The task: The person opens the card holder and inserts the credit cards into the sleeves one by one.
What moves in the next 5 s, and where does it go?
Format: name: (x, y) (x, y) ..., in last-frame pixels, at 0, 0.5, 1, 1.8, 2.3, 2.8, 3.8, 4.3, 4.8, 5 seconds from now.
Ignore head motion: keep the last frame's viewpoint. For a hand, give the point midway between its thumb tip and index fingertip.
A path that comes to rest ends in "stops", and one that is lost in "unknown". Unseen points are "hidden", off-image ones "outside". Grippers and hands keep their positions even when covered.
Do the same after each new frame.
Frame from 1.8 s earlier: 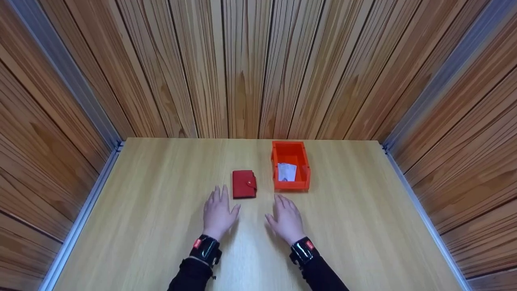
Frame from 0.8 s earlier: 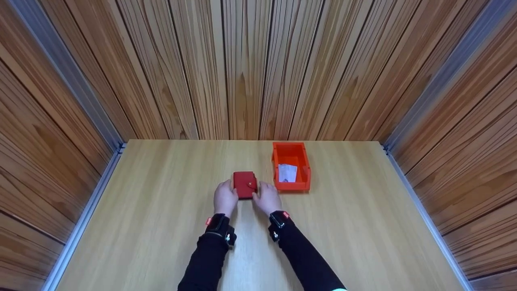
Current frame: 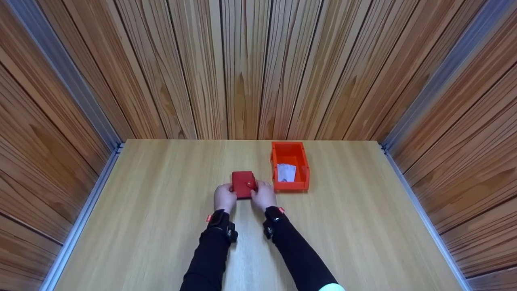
red card holder: (243, 184) (244, 188) (248, 198) (258, 213) (261, 219) (262, 222) stops
left hand: (238, 190) (238, 193) (241, 203) (251, 218) (254, 224) (255, 228) stops
right hand: (258, 187) (260, 189) (262, 199) (273, 216) (276, 220) (278, 224) (276, 220) stops

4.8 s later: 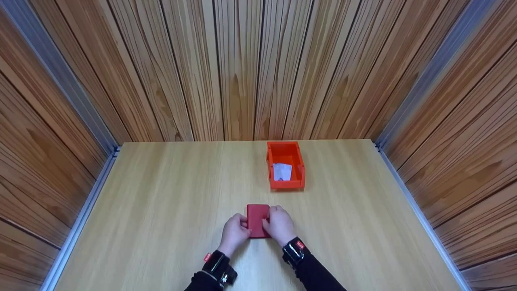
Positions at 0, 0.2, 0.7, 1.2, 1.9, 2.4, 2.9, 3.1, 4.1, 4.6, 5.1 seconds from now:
left hand: (251, 227) (252, 227) (252, 227) (252, 227) (252, 227) (252, 227) (252, 227) (252, 226) (269, 213) stops
right hand: (270, 219) (271, 219) (273, 218) (277, 217) (285, 217) stops

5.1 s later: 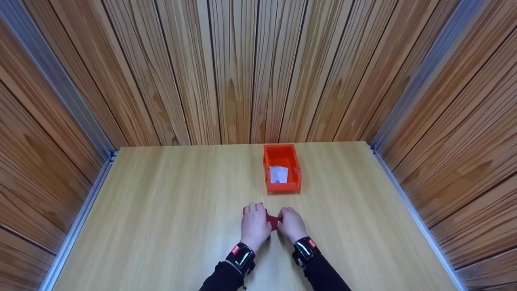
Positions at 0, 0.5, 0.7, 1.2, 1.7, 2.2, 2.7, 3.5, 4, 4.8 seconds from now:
red card holder: (257, 221) (258, 222) (257, 222) (254, 222) (250, 223) (246, 224) stops
left hand: (270, 216) (264, 213) (261, 214) (248, 214) (232, 218) (227, 222) stops
right hand: (283, 222) (284, 222) (284, 223) (284, 222) (284, 222) (284, 222) (284, 222) (284, 222) (275, 216) (249, 223)

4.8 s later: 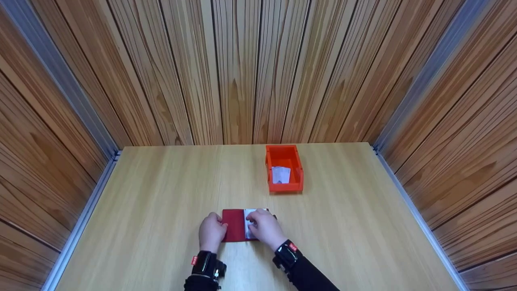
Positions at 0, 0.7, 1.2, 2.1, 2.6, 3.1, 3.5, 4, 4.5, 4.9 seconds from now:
right hand: (252, 223) (243, 229) (242, 232) (242, 232) (242, 232) (242, 232) (242, 232) (251, 218) (264, 215) (266, 218)

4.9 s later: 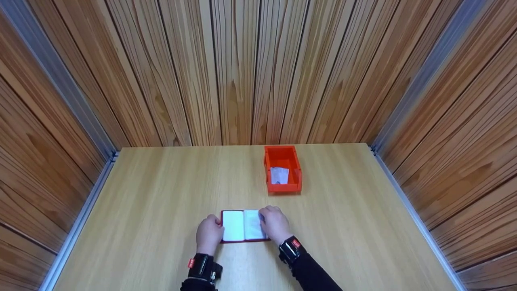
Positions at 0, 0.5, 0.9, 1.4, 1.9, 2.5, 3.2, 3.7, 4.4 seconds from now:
right hand: (265, 218) (262, 219) (261, 219) (259, 222) (257, 225) (254, 226) (249, 227) (248, 225) (245, 218)

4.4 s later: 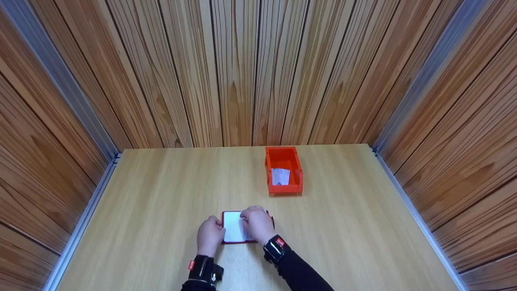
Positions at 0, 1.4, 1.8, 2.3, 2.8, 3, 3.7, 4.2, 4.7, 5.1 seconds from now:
right hand: (247, 219) (234, 217) (234, 218) (234, 218) (234, 219) (233, 218) (241, 210) (261, 200) (281, 185) (282, 179)

